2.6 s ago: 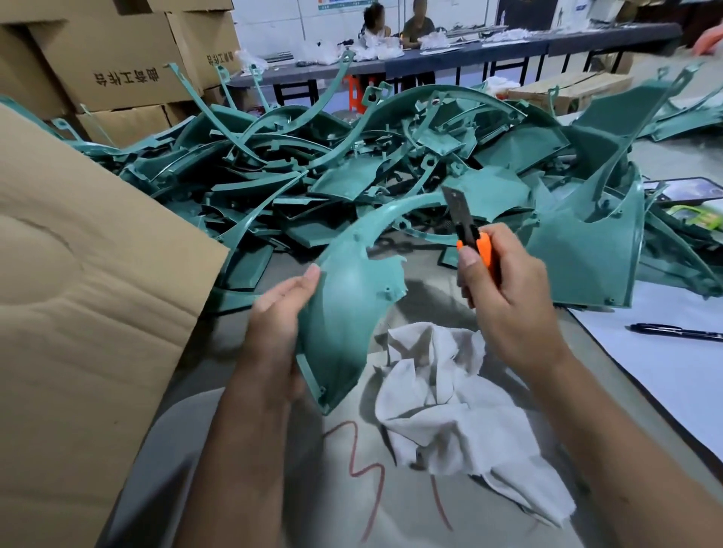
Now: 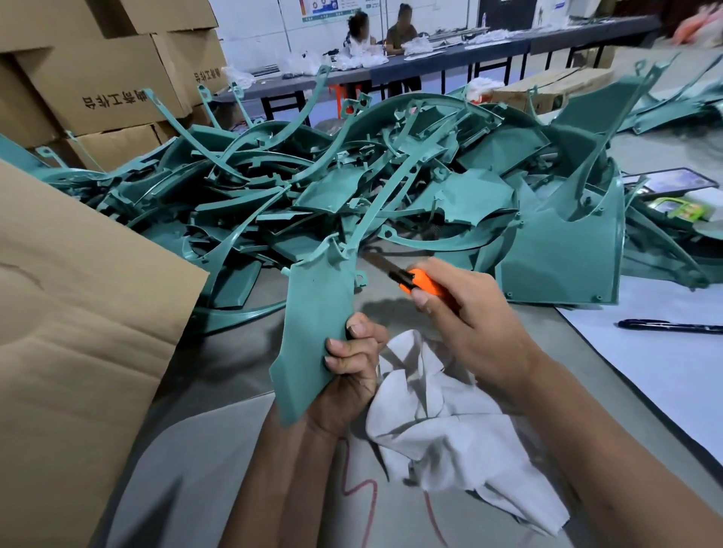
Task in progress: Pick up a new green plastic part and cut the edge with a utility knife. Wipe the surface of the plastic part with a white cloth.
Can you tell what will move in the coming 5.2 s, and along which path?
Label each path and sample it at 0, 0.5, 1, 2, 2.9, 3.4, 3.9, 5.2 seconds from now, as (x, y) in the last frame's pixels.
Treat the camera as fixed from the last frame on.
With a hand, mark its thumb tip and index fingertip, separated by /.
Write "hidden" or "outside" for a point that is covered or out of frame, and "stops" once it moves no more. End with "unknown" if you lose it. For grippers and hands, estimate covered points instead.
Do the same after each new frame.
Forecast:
green plastic part with curved arm: hidden hidden hidden (333, 318) (317, 321) (359, 328) (359, 302) (373, 288)
orange utility knife: (424, 284) (429, 261) (412, 275) (451, 276) (504, 322) stops
white cloth: (458, 429) (458, 429) (458, 429) (458, 429) (421, 371) (398, 281) (410, 283) (496, 260)
right hand: (414, 285)/(418, 299) (431, 259)/(429, 283) (405, 276)/(416, 293) (452, 248)/(428, 278) (410, 318)/(416, 310) (397, 276)/(397, 264) (388, 290)/(384, 279) (512, 241)/(506, 242)

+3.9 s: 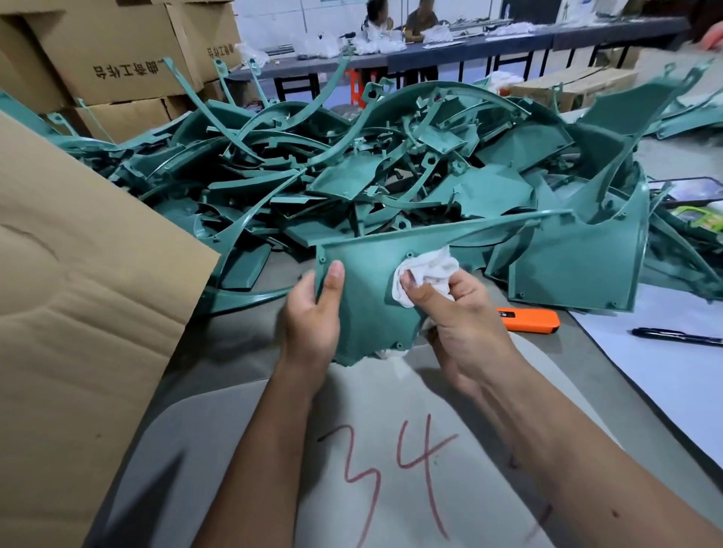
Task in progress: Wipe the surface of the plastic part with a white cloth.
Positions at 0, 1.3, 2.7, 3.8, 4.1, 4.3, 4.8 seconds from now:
green plastic part with curved arm: (371, 292) (385, 279) (473, 265) (375, 280) (405, 337) (396, 363) (377, 282)
white cloth: (427, 276) (514, 258) (578, 212) (451, 271) (541, 224) (573, 216) (492, 243)
left hand: (339, 262)/(347, 276) (344, 268)/(368, 302) (407, 296)/(416, 258) (363, 305)/(346, 284) (374, 357)/(367, 323) (365, 374)/(364, 340) (355, 310)/(346, 284)
right hand: (403, 281)/(398, 270) (530, 240)/(525, 241) (530, 225)/(532, 206) (427, 282)/(428, 276) (524, 220)/(531, 210) (556, 201)/(563, 199) (485, 233)/(457, 241)

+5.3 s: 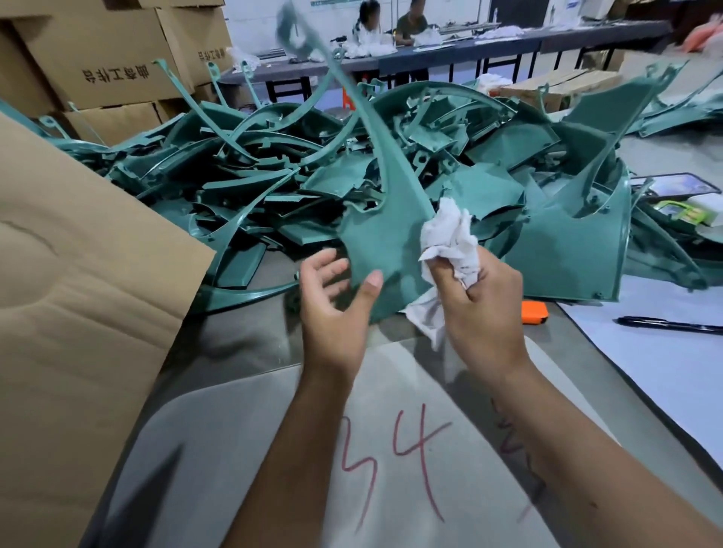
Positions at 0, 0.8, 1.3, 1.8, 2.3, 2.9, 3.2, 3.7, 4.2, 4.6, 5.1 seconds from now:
green plastic part with curved arm: (390, 249) (358, 259) (380, 260) (365, 236) (376, 250) (386, 287) (370, 291) (406, 315) (409, 321) (393, 312) (401, 309)
white cloth: (446, 254) (471, 246) (489, 267) (409, 289) (478, 249) (468, 235) (431, 272) (445, 238) (444, 250) (435, 248) (462, 247)
left hand: (373, 272)/(340, 256) (374, 294)/(362, 275) (385, 283)/(373, 254) (363, 264)/(357, 247) (386, 286)/(377, 251) (386, 309)/(388, 281) (357, 291)/(350, 272) (388, 282)/(378, 271) (402, 279)/(386, 275) (373, 276)/(367, 275) (379, 273)/(375, 277)
right hand: (433, 253)/(447, 285) (473, 233)/(446, 251) (500, 238)/(465, 262) (374, 304)/(380, 318) (442, 253)/(440, 260) (440, 240)/(423, 260) (432, 292)/(433, 305) (447, 240)/(405, 249) (416, 253)/(426, 273) (434, 244)/(414, 272) (458, 239)/(447, 274)

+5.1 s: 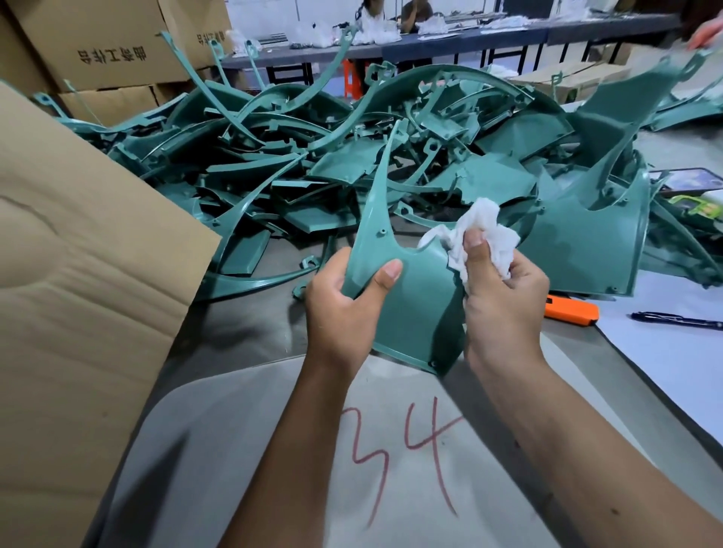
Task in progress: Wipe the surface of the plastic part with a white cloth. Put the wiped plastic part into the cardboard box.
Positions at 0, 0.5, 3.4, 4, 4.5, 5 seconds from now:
green plastic part with curved arm: (412, 299) (361, 274) hidden hidden hidden hidden
white cloth: (477, 237) (434, 255) (454, 343) stops
green plastic part with curved arm: (583, 246) (583, 246) (583, 246) (583, 246) (583, 246) (613, 231)
green plastic panel part: (348, 162) (348, 162) (348, 162) (337, 161) (381, 167) (370, 187)
left hand: (390, 262)/(386, 266) (325, 247)/(322, 245) unknown
right hand: (474, 229)/(461, 264) (411, 262)/(411, 260) (231, 225)/(251, 185) (369, 194)/(355, 167) (439, 190)/(423, 185) (508, 214)/(548, 180)

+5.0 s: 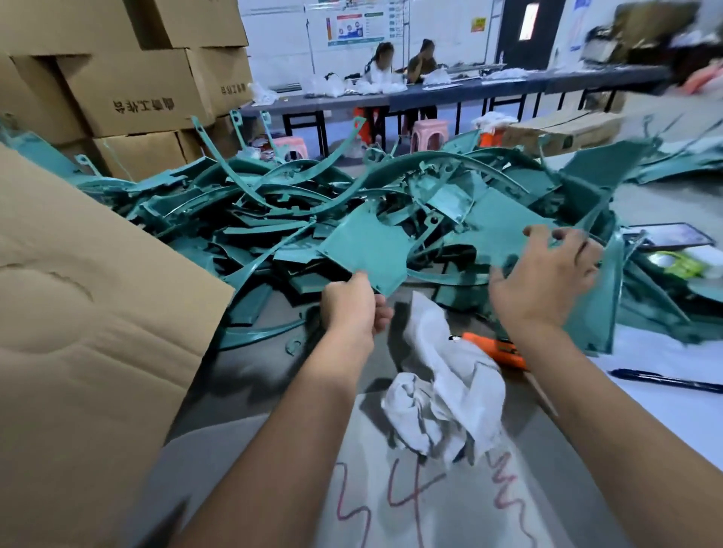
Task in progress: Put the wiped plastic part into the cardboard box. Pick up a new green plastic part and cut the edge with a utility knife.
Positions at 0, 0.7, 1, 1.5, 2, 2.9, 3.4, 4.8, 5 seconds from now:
orange utility knife: (497, 350) (497, 350) (497, 350) (480, 335) (413, 394) (414, 334) (391, 367) (421, 337) (383, 364)
green plastic part with curved arm: (582, 299) (543, 286) (424, 258) (279, 354) (250, 346) (322, 336) (296, 327) (300, 342) (302, 354)
left hand: (363, 276)/(372, 290) (496, 275)/(497, 252) (346, 240)/(342, 234) (266, 329)/(283, 318) (252, 315)/(269, 302) (319, 316)/(343, 311) (308, 311)/(339, 307) (313, 317)/(319, 309) (322, 318)/(337, 314)
right hand: (496, 270)/(531, 241) (555, 204)/(612, 217) (514, 260)/(522, 283) (481, 335)/(491, 330) (407, 383)/(388, 388) (402, 329)/(416, 349) (373, 363)/(391, 382) (403, 331)/(419, 355) (364, 364)/(383, 374)

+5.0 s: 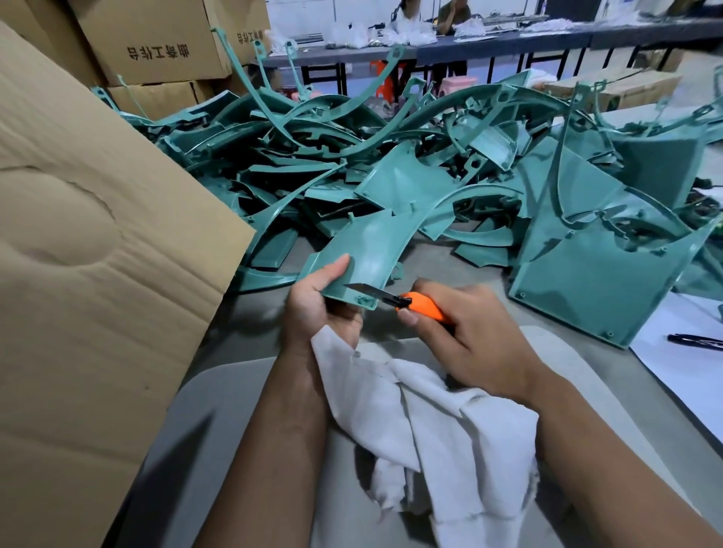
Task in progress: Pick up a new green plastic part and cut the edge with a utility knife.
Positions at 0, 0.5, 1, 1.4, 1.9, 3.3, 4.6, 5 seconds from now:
orange utility knife: (423, 306) (526, 245) (407, 324) (411, 318) (521, 247) (544, 244) (512, 268) (518, 281)
green plastic part with curved arm: (367, 254) (361, 262) (351, 252) (346, 254) (354, 263) (330, 272) (368, 303) (371, 309)
left hand: (353, 261)/(370, 254) (342, 268)/(357, 272) (337, 259)/(348, 250) (336, 259)/(343, 251) (335, 267)/(356, 259) (307, 282)/(308, 243) (363, 301)/(357, 300) (356, 300)/(360, 304)
right hand: (402, 306)/(419, 319) (507, 237)/(511, 283) (388, 324)/(405, 336) (393, 316)/(412, 333) (505, 237)/(518, 287) (525, 236)/(534, 284) (507, 268)/(514, 284) (522, 290)/(510, 262)

